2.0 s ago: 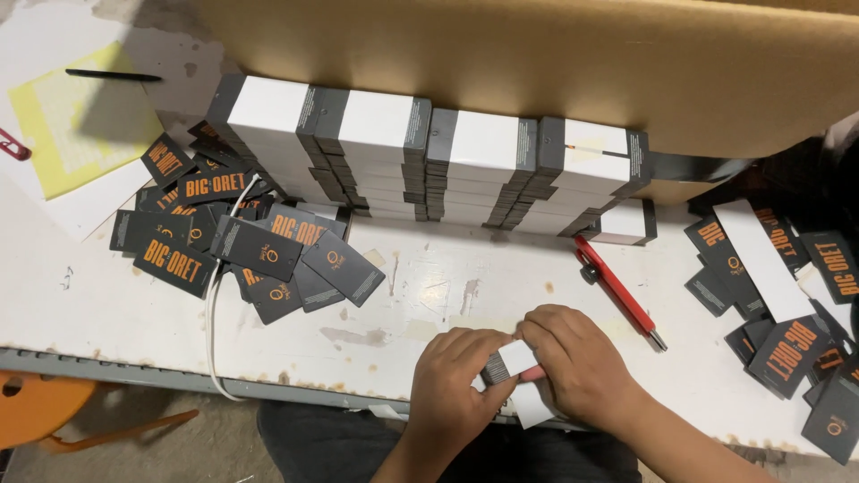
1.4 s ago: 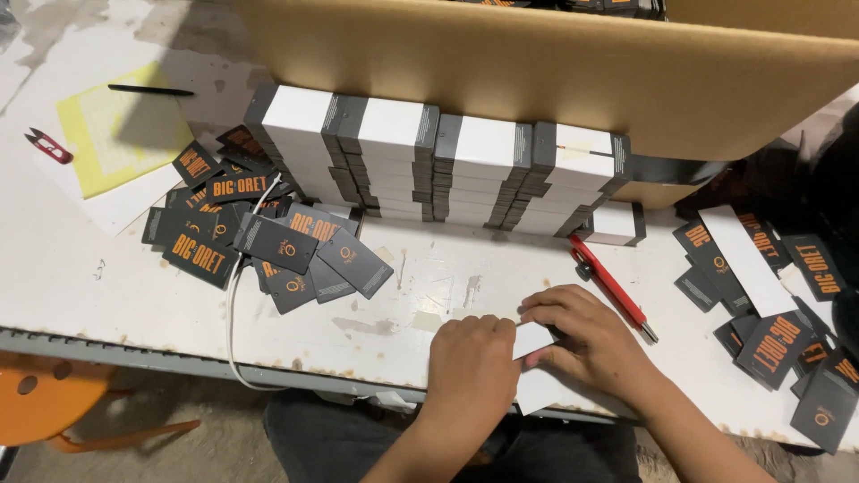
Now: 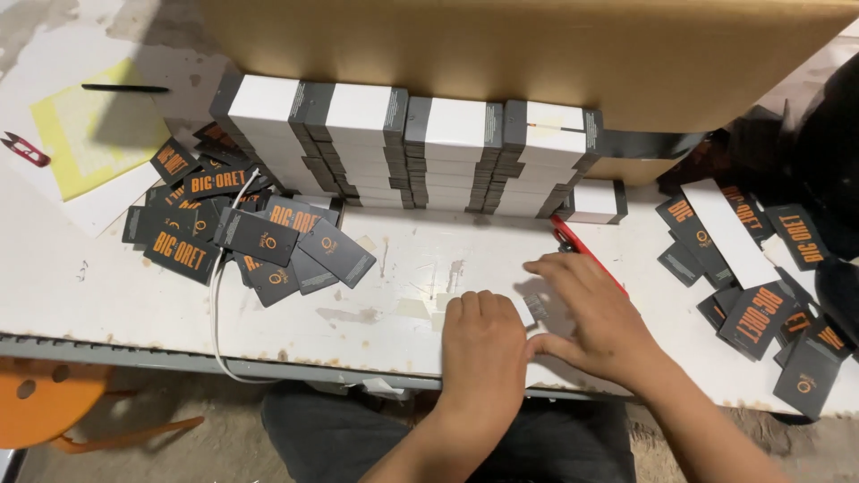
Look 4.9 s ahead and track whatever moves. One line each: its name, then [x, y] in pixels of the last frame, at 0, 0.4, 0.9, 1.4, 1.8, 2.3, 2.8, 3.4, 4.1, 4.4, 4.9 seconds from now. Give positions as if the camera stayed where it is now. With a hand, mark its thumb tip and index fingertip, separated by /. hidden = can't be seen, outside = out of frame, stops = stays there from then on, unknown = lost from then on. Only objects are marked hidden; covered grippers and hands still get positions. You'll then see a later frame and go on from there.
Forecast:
stack of black tags with white paper band: [521, 313] [489, 307] [502, 342] [531, 437] [537, 424] [540, 404] [529, 342] [534, 340] [527, 329] stops
left hand: [499, 336]/[494, 323] [488, 323]/[474, 299] [513, 361]/[510, 329] [491, 400]/[527, 401] [508, 419]/[521, 413] [534, 410]/[542, 394] [547, 387]/[518, 320] [534, 356]/[531, 319] [536, 347]/[514, 299] [521, 335]/[519, 309] [535, 351]/[519, 309]
right hand: [524, 347]/[530, 273] [570, 388]/[558, 305] [541, 328]/[543, 327] [559, 421]/[572, 394] [563, 418]/[544, 422] [546, 399]/[528, 343] [525, 342]/[534, 298] [531, 336]/[520, 304] [534, 335]/[524, 321] [533, 334]/[525, 324] [529, 329]/[533, 334]

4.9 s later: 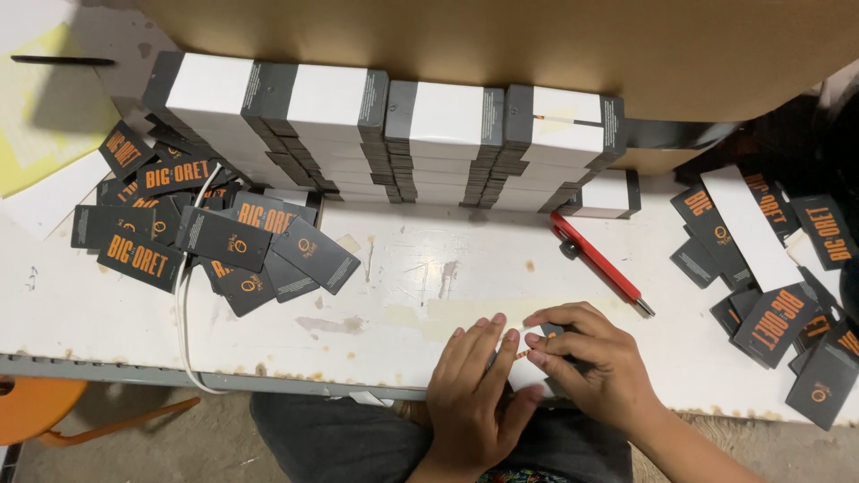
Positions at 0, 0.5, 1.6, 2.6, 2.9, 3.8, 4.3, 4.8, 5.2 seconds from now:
left hand: [536, 383]/[518, 333] [514, 370]/[513, 339] [547, 377]/[525, 346] [551, 374]/[534, 357] [560, 379]/[536, 367] [547, 378]/[525, 333] [542, 375]/[526, 332] [537, 365]/[522, 331] [539, 387]/[519, 335]
right hand: [529, 352]/[533, 357] [532, 351]/[536, 353] [540, 347]/[533, 348] [543, 344]/[540, 348] [542, 343]/[542, 338] [541, 345]/[537, 329] [535, 360]/[527, 327] [532, 342]/[530, 339] [533, 339]/[529, 339]

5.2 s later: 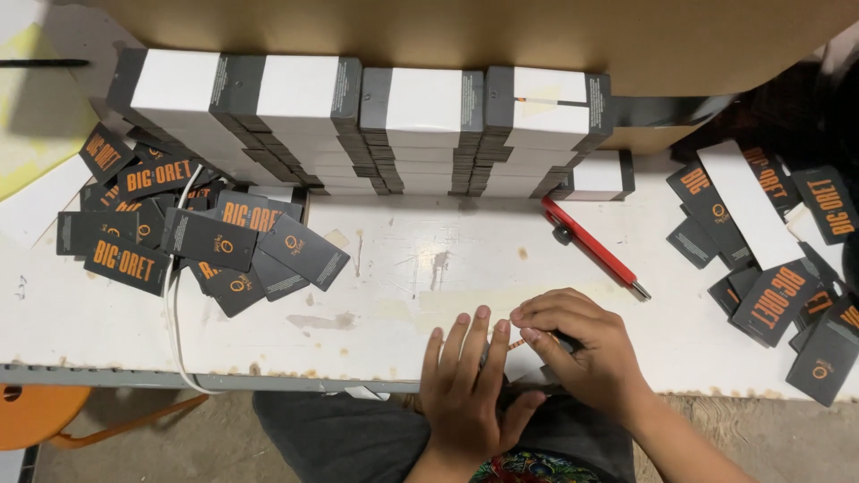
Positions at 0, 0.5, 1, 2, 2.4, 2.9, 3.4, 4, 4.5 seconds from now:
stack of black tags with white paper band: [522, 352] [522, 348] [520, 353] [385, 369] [390, 365] stops
left hand: [529, 378]/[508, 327] [516, 374]/[511, 337] [528, 376]/[509, 341] [381, 398]/[375, 363] [379, 385]/[376, 363] [387, 381]/[379, 363] [386, 375]/[386, 358] [376, 375]/[376, 355] [375, 376]/[379, 358]
right hand: [522, 331]/[519, 330] [521, 331]/[518, 331] [522, 332]/[515, 335] [398, 372]/[388, 342] [421, 378]/[397, 338] [419, 377]/[408, 345] [397, 393]/[410, 346] [395, 373]/[382, 336] [400, 358]/[387, 338]

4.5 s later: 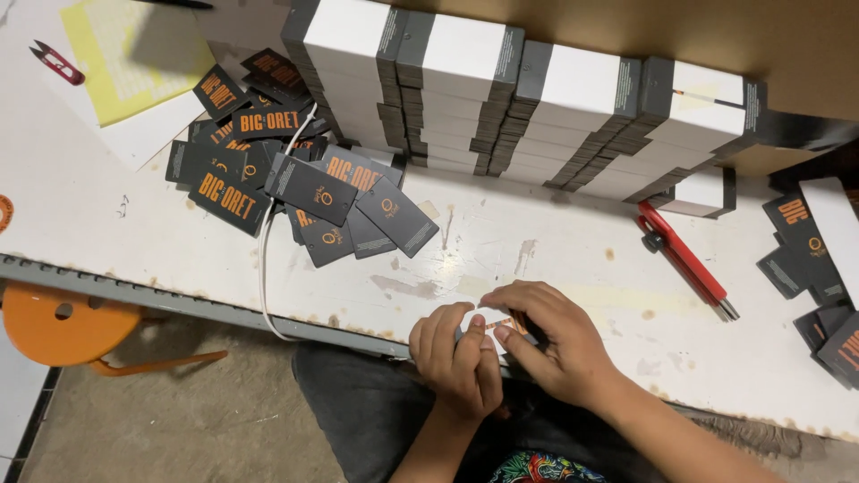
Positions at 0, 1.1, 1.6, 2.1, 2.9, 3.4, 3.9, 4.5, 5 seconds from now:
right hand: [500, 328]/[486, 308] [505, 328]/[495, 327] [614, 311]/[615, 307] [597, 314]/[587, 308] [592, 307]/[584, 302] [595, 310]/[583, 305] [604, 307]/[576, 305] [594, 313]/[577, 303] [592, 315]/[588, 311]

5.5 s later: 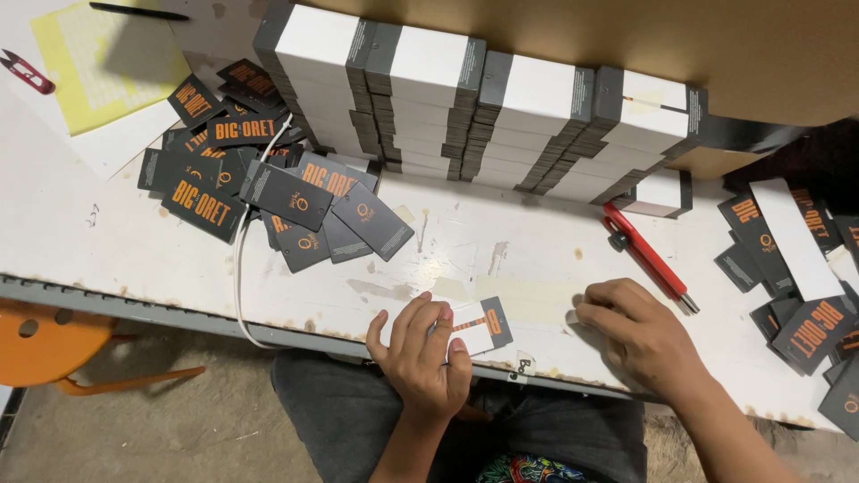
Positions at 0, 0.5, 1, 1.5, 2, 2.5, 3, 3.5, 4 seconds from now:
stack of black tags with white paper band: [471, 327] [473, 327] [469, 331] [459, 336] stops
small piece of masking tape: hidden [624, 316] [492, 230] [469, 259] [472, 240] [464, 230] [449, 240] [446, 244] [467, 324]
left hand: [452, 340]/[458, 321] [453, 339]/[460, 320] [452, 340]/[455, 319] [454, 358]/[426, 309] [456, 347]/[448, 303] [461, 340]/[452, 308] [465, 342]/[448, 313] [451, 338]/[447, 313] [439, 335]/[444, 313]
right hand: [581, 325]/[577, 311] [642, 315]/[638, 315] [472, 342]/[501, 240] [466, 332]/[475, 257] [469, 343]/[480, 249] [469, 366]/[477, 242] [466, 365]/[463, 247] [464, 366]/[460, 251] [498, 320]/[474, 317]

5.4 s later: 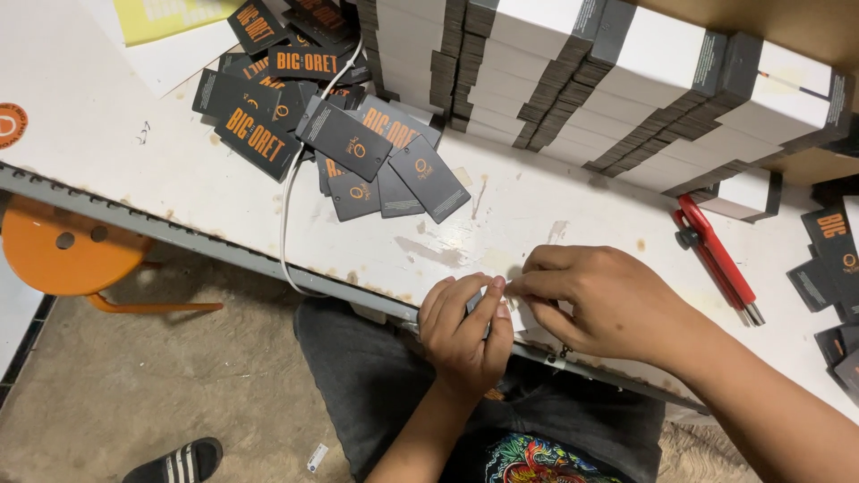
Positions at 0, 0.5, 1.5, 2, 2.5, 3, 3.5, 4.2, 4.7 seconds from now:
left hand: [496, 302]/[504, 283] [498, 303]/[503, 283] [500, 304]/[507, 282] [499, 305]/[504, 281] [494, 304]/[502, 280] [496, 307]/[498, 292] stops
right hand: [532, 299]/[506, 296] [546, 303]/[502, 296] [564, 323]/[526, 304] [574, 324]/[541, 322] [567, 295]/[534, 283] [539, 294]/[515, 277] [528, 329]/[517, 283] [514, 305]/[510, 300] [516, 287]/[517, 304]

